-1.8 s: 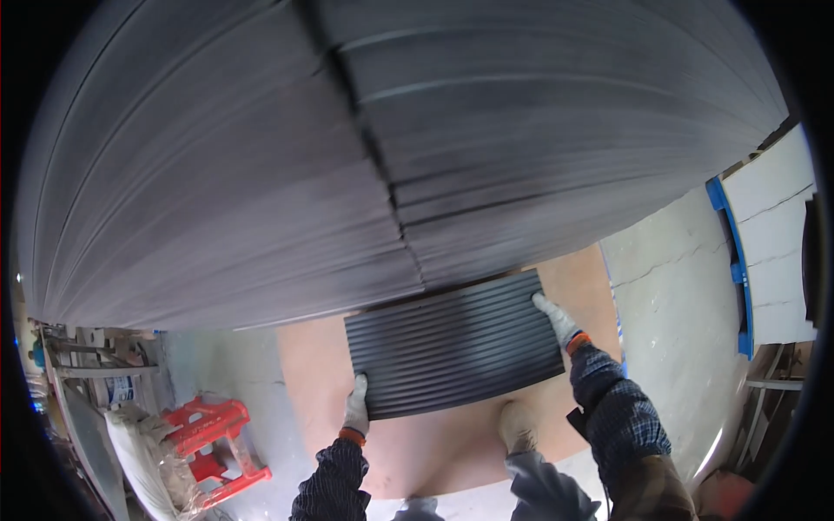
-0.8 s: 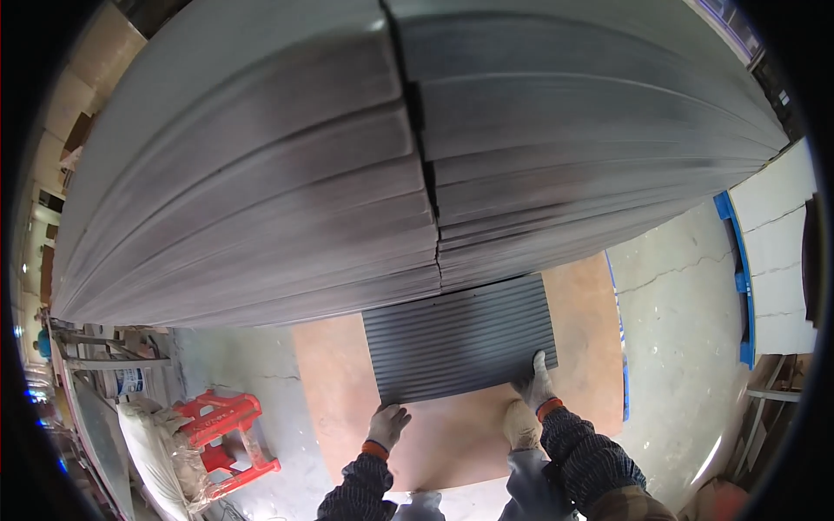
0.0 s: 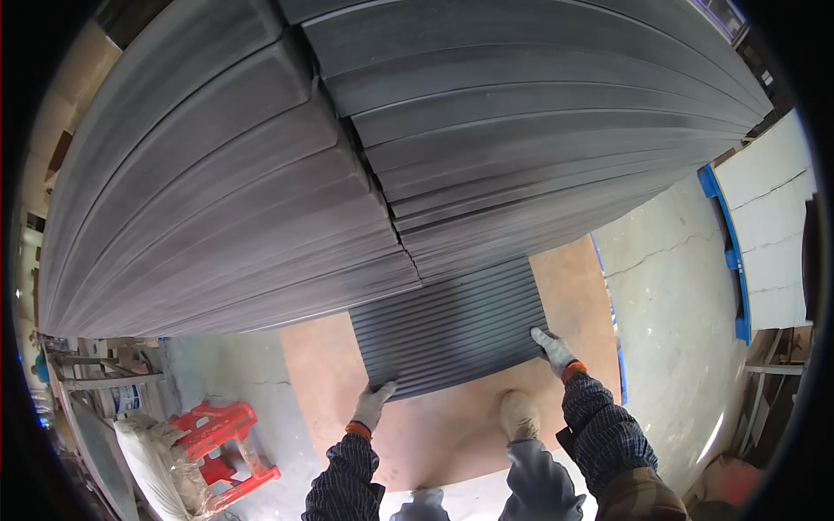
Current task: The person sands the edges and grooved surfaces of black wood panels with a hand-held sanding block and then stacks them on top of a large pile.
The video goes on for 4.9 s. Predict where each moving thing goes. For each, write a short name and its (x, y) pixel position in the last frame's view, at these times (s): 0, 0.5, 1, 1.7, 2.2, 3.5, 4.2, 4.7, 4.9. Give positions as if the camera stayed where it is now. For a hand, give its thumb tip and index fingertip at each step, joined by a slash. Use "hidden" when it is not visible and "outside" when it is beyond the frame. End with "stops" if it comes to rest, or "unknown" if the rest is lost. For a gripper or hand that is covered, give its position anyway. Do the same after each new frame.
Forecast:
left hand: (395, 386)/(390, 378) (396, 380)/(361, 369) (367, 502)/(349, 484) outside outside outside unknown
right hand: (536, 329)/(532, 333) (529, 332)/(552, 315) (599, 503)/(604, 505) outside outside outside (118, 507)/(126, 509) stops

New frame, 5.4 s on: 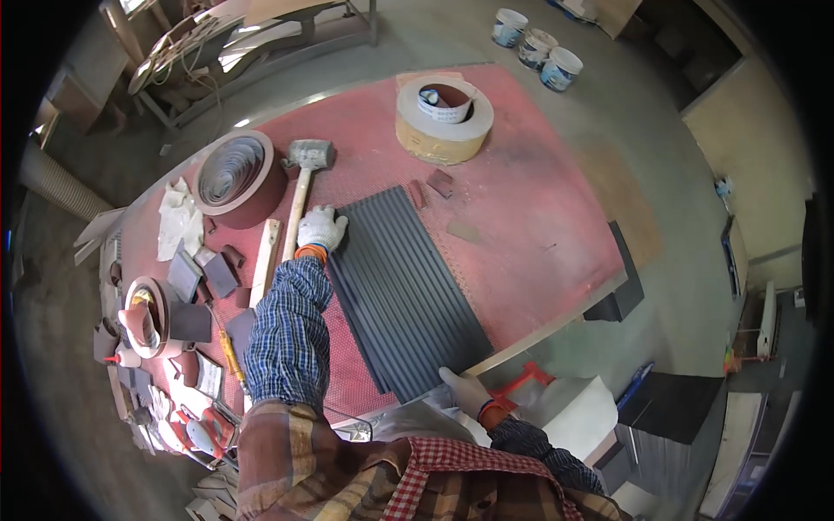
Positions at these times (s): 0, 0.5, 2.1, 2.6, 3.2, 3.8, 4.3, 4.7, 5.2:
black grooved wood panel: (407, 293) (432, 329) (442, 330) (463, 350) (532, 493) outside outside (623, 516) (615, 519)
black grooved wood panel: (388, 300) (425, 330) (439, 319) hidden hidden hidden hidden hidden hidden
left hand: (345, 221)/(329, 211) (368, 267)/(347, 259) (333, 327)/(325, 293) (341, 324)/(331, 306) (503, 454)/(494, 433) (597, 495)/(589, 488) (645, 485)/(637, 479) (644, 493)/(634, 485) (637, 497)/(629, 494)
right hand: (444, 370)/(438, 381) (481, 394)/(478, 402) (518, 353)/(531, 343) (538, 375)/(534, 370) outside/(536, 519) outside outside outside outside

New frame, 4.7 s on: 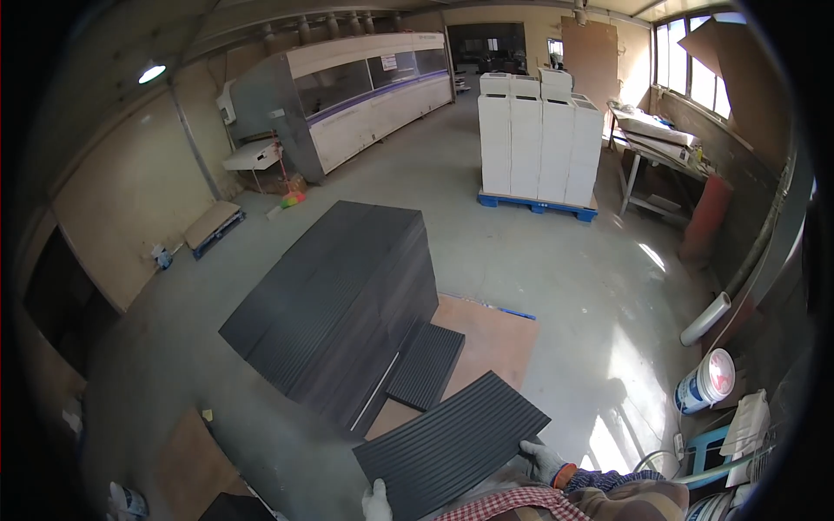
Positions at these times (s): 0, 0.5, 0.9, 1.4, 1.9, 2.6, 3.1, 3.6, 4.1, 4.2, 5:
black grooved wood panel: (450, 443) (480, 369) (461, 367) (432, 364) (428, 364) stops
left hand: (379, 481)/(384, 486) (421, 392)/(425, 404) (433, 403)/(440, 413) (408, 397)/(412, 404) (405, 405)/(403, 412) (417, 401)/(418, 405) (417, 401)/(416, 403) (451, 452)/(450, 451) (424, 386)/(424, 385) (428, 365)/(429, 365) (509, 520)/(513, 519)
right hand: (524, 443)/(518, 435) (520, 358)/(515, 361) (498, 340)/(494, 343) (462, 341)/(459, 340) (463, 347)/(465, 351) (457, 329)/(463, 329) (454, 334)/(457, 336) (527, 373)/(535, 372) (572, 337)/(583, 345) (568, 325)/(578, 335) (551, 315)/(558, 318)

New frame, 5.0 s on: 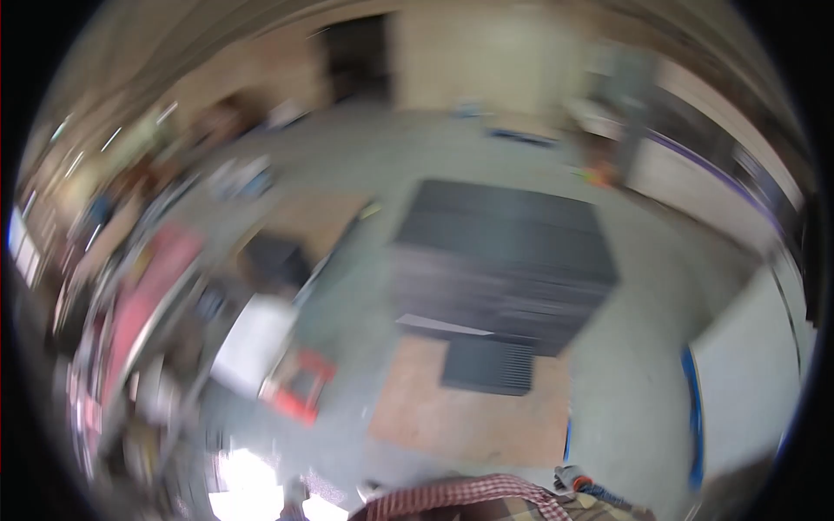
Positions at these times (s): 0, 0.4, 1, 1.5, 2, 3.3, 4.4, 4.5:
yellow air blow gun with hose: hidden (100, 370) (100, 370) (100, 370) (100, 370) (143, 329) (172, 267) (171, 270)
left hand: (320, 446)/(321, 450) outside (213, 491)/(220, 495) (156, 418)/(160, 424) (105, 375)/(105, 380) (118, 326)/(120, 327) (152, 218)/(159, 220) (155, 218)/(162, 223)
right hand: (555, 466)/(553, 475) (413, 395)/(418, 402) (311, 414)/(323, 416) (232, 344)/(240, 347) (183, 335)/(190, 338) (119, 312)/(119, 318) (151, 267)/(151, 273) (150, 268)/(151, 274)

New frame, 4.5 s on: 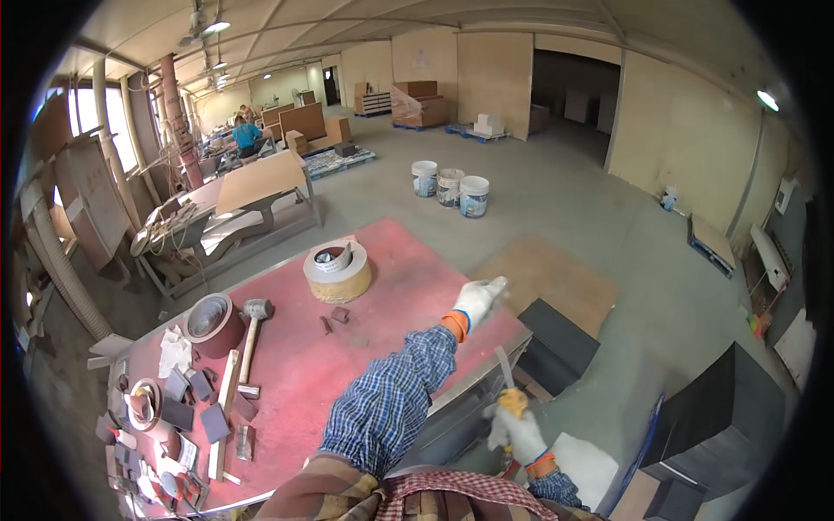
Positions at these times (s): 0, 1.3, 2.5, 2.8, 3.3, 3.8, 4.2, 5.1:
yellow air blow gun with hose: (513, 402) (587, 380) (476, 397) (463, 385) (461, 403) (448, 414) (459, 391) (478, 392)
left hand: (502, 280)/(502, 291) (541, 358)/(536, 325) (474, 414)/(465, 398) (466, 406)/(452, 391) (469, 422)/(459, 404) (469, 432)/(466, 421) (471, 407)/(455, 395) (485, 407)/(471, 394)
right hand: (498, 410)/(486, 415) (577, 372)/(565, 376) (592, 330)/(582, 352) (552, 368)/(557, 341) (589, 311)/(579, 333) (579, 310)/(567, 327) (537, 353)/(533, 339) (539, 373)/(531, 352)

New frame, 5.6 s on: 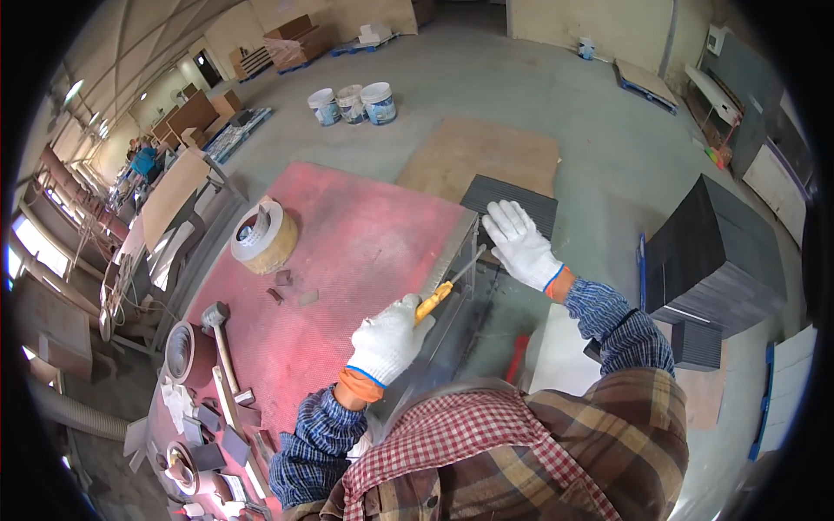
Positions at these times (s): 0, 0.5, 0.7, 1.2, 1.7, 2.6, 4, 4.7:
yellow air blow gun with hose: (433, 302) (437, 312) (438, 323) (456, 324) (450, 311) (458, 323) (486, 290) (484, 301)
left hand: (432, 318)/(414, 310) (436, 332)/(418, 323) (436, 341)/(420, 327) (451, 342)/(435, 328) (448, 332)/(434, 316) (455, 343)/(438, 332) (391, 169)/(417, 161) (416, 169)/(438, 190)
right hand: (498, 253)/(488, 220) (506, 230)/(494, 232) (525, 226)/(523, 257) (553, 216)/(546, 247) (541, 219)/(536, 244) (548, 230)/(524, 231) (460, 306)/(462, 312) (469, 321)/(470, 326)

